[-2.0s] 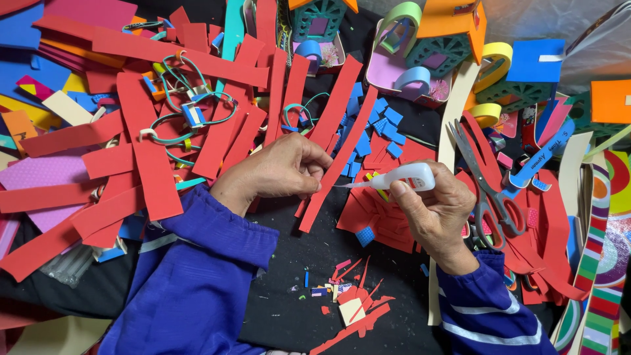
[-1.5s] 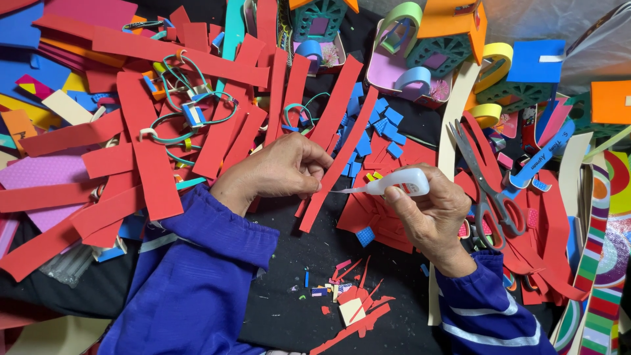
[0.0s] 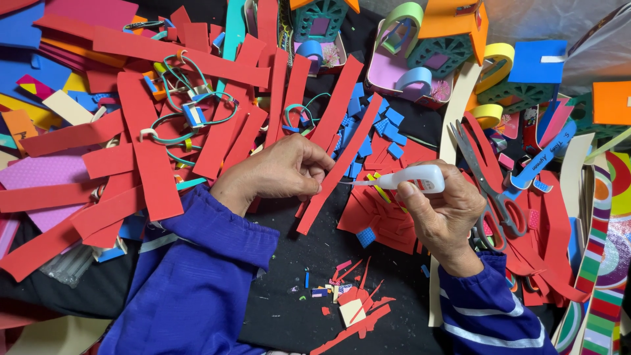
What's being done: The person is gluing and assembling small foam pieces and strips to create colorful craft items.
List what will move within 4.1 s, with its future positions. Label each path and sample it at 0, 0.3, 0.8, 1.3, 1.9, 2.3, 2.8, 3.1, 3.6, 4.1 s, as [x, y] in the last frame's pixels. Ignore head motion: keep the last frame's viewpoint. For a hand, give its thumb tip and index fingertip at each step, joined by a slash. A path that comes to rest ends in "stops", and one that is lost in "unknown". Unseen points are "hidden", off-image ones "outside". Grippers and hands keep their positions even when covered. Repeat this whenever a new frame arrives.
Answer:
white glue bottle: [413, 179] [409, 181] [546, 124] [458, 124] [441, 128] stops
small blue foam square: [366, 237] [366, 237] [366, 237] [366, 237] [366, 237] [366, 237] [361, 248] [357, 229] [350, 211] [356, 210]
right hand: [406, 182]/[410, 177] [400, 183]/[405, 178] [533, 138]/[567, 121] [445, 126]/[484, 105] [429, 131]/[468, 116] [388, 243]/[390, 243] [372, 247]/[359, 243] [365, 233]/[357, 235] [353, 215]/[351, 214] [361, 211]/[350, 199]

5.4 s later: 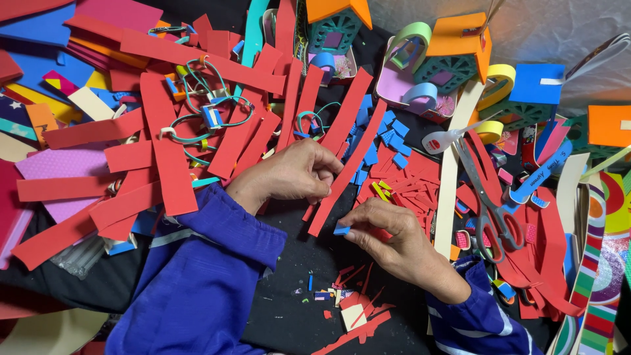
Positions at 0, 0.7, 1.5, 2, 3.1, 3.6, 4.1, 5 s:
long red foam strip: [351, 168] [350, 168] [351, 168] [362, 181] [366, 181] [366, 181] [367, 182] [363, 177]
small blue foam square: [342, 231] [338, 230] [334, 231] [336, 242] [318, 246] [315, 246] [313, 245] [328, 247]
left hand: [324, 193]/[345, 179] [324, 192]/[344, 180] [319, 190]/[342, 193] [321, 200]/[350, 203] [319, 199]/[340, 208] [319, 199]/[343, 207] [321, 202]/[346, 205] [320, 198]/[341, 205]
right hand: [343, 233]/[338, 226] [339, 237]/[335, 228] [347, 228]/[334, 226] [344, 239]/[343, 244] [329, 257]/[319, 253] [325, 258]/[315, 256] [322, 259]/[311, 254] [325, 263]/[344, 259]

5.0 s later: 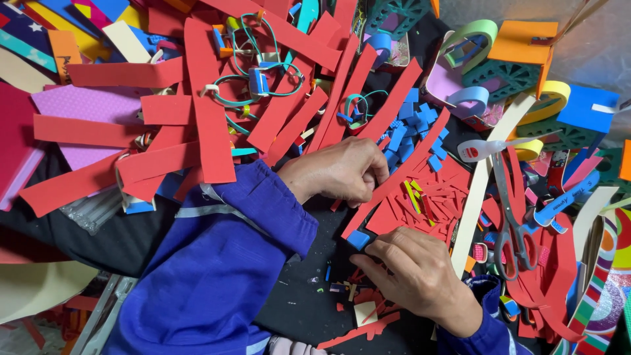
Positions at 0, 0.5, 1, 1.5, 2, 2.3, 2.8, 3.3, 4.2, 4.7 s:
right hand: [352, 255]/[374, 255] [363, 241]/[366, 232] [351, 245]/[359, 241] [351, 240]/[355, 238] stops

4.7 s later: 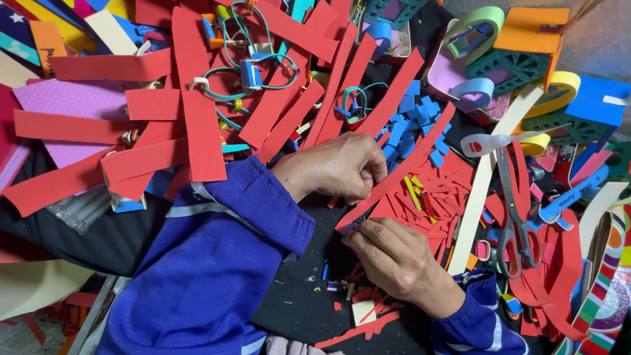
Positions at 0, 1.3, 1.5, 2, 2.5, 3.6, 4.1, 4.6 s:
long red foam strip: [403, 170] [403, 169] [403, 170] [406, 170] [412, 169] [426, 172] [436, 175] [440, 172]
small blue foam square: [349, 229] [353, 228] [354, 226] [357, 222] [359, 225] [361, 216] [364, 215] [368, 211]
left hand: [352, 184]/[372, 195] [348, 190]/[372, 192] [347, 191]/[371, 193] [362, 190]/[377, 187] [361, 189]/[377, 187] [361, 184]/[380, 183] [363, 185]/[381, 188] [366, 187]/[382, 187]
right hand: [347, 241]/[349, 235] [353, 235]/[367, 236] [355, 234]/[365, 232] [362, 221]/[364, 220] [363, 229]/[365, 230] [372, 213]/[377, 209] [375, 210]/[383, 206] [378, 211]/[402, 206]

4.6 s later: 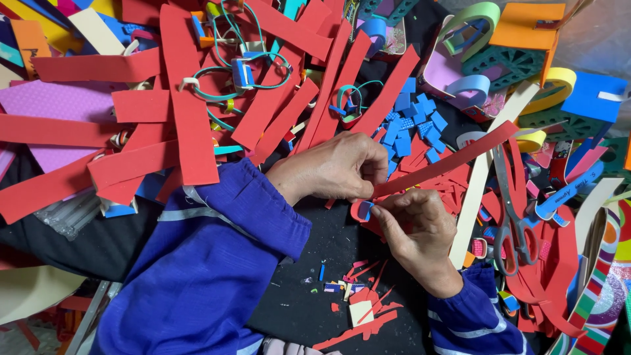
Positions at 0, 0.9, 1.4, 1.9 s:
long red foam strip: [436, 170] [439, 173] [440, 170] [421, 117]
small blue foam square: [364, 210] [368, 207] [369, 206] [387, 200]
left hand: [362, 186]/[378, 186] [364, 187]/[378, 185] [365, 187]/[378, 185] [385, 171]/[385, 163]
right hand: [374, 210]/[398, 204] [380, 206]/[404, 198] [382, 202]/[408, 197] [393, 217]/[408, 226]

